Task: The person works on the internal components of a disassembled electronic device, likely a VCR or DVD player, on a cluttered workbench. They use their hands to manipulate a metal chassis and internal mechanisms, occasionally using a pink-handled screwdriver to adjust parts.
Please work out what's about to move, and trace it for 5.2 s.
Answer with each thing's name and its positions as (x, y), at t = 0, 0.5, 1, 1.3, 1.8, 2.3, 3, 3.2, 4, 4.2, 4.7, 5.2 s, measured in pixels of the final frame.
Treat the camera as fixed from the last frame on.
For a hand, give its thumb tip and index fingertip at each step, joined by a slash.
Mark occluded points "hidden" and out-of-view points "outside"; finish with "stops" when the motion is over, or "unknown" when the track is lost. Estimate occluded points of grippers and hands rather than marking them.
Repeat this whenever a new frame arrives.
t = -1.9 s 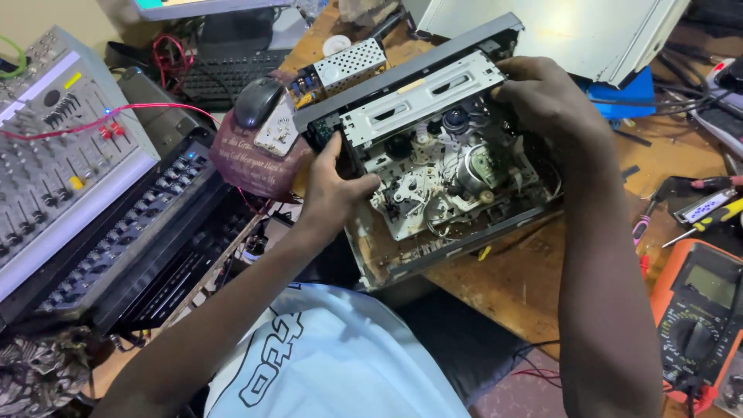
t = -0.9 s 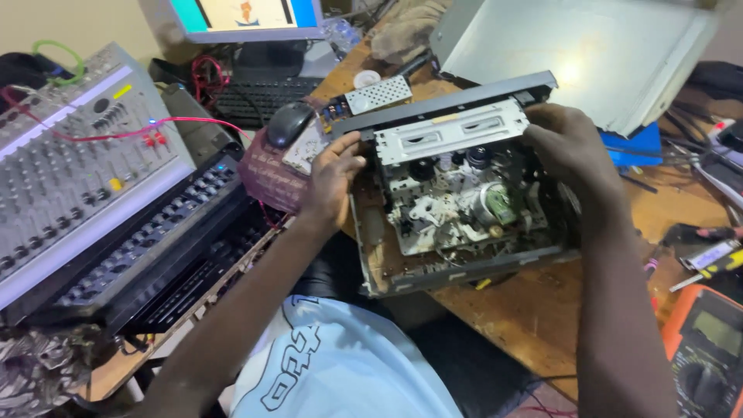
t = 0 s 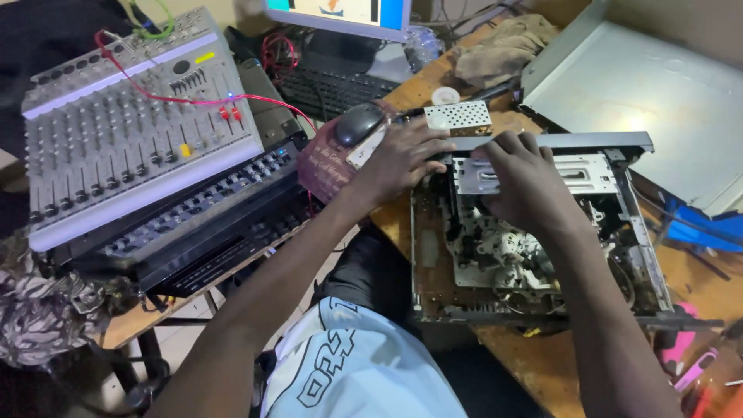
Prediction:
open VCR chassis with tape mechanism: (532, 230) (529, 229) (531, 229) (526, 226) (531, 231) (539, 241) (537, 241) (532, 248) (517, 228) (522, 231) (519, 243) (515, 241)
left hand: (448, 168)/(454, 148) (446, 148)/(443, 151) (449, 148)/(443, 150) (451, 150)/(445, 150) (443, 139)/(435, 148) (445, 156)/(447, 160) (451, 159)/(464, 159) (446, 180)/(460, 171) (418, 205)/(426, 166) (410, 208)/(421, 172) (420, 209)/(422, 171) (435, 220)/(416, 168)
right hand: (487, 206)/(478, 157) (483, 206)/(479, 157) (498, 195)/(481, 161) (498, 192)/(480, 161) (482, 207)/(476, 160) (545, 202)/(539, 159) (504, 214)/(495, 163) (527, 227)/(507, 179) (460, 236)/(483, 234) (465, 248)/(489, 241) (453, 241)/(476, 232) (446, 246)/(467, 237)

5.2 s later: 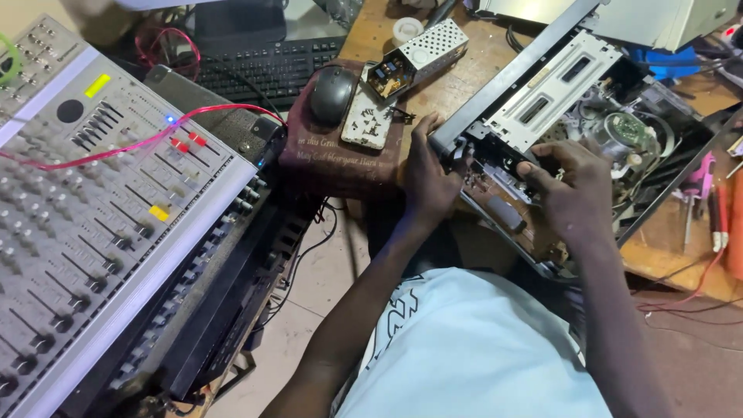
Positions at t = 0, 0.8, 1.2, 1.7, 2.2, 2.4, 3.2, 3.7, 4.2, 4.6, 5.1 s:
open VCR chassis with tape mechanism: (577, 139) (579, 142) (581, 137) (576, 140) (573, 142) (572, 140) (558, 139) (548, 156) (550, 151) (604, 136) (588, 144)
left hand: (470, 158)/(431, 114) (474, 158)/(432, 113) (474, 163)/(445, 121) (511, 170)/(544, 148) (493, 173)/(548, 142) (496, 178)/(541, 133) (435, 131)/(436, 93) (433, 112)/(438, 76) (457, 86)/(453, 50) (526, 236)/(503, 183) (514, 248)/(505, 242)
right hand: (509, 175)/(524, 158) (524, 166)/(534, 150) (626, 156)/(619, 144) (616, 172)/(615, 159) (622, 171)/(614, 165) (624, 170)/(617, 162) (641, 186)/(643, 176) (576, 223)/(571, 218) (562, 220)/(561, 210) (739, 257)/(742, 252) (601, 265)/(606, 245)

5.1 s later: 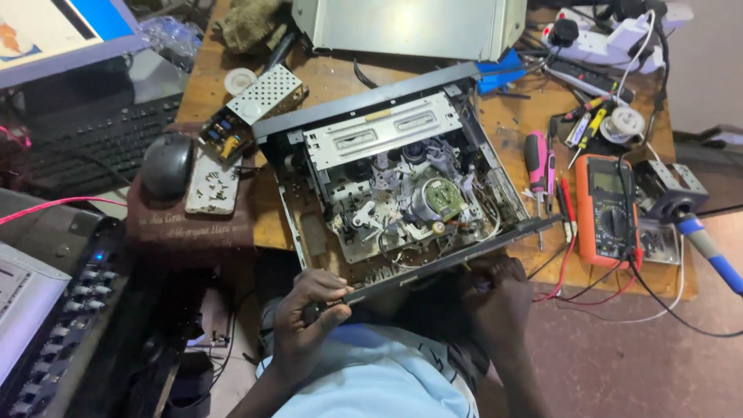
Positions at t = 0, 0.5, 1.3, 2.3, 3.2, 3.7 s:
open VCR chassis with tape mechanism: (397, 188) (390, 181) (369, 187) (375, 189) stops
small yellow screwdriver: (468, 268) (531, 221) hidden (545, 220) stops
left hand: (347, 308)/(343, 301) (308, 287)/(301, 291) (268, 254)/(275, 219) (297, 197)/(292, 155) (298, 210)/(295, 181) (307, 177)/(298, 145)
right hand: (471, 281)/(472, 262) (529, 224)/(542, 218) (467, 157)/(472, 149) (456, 165)/(455, 162) stops

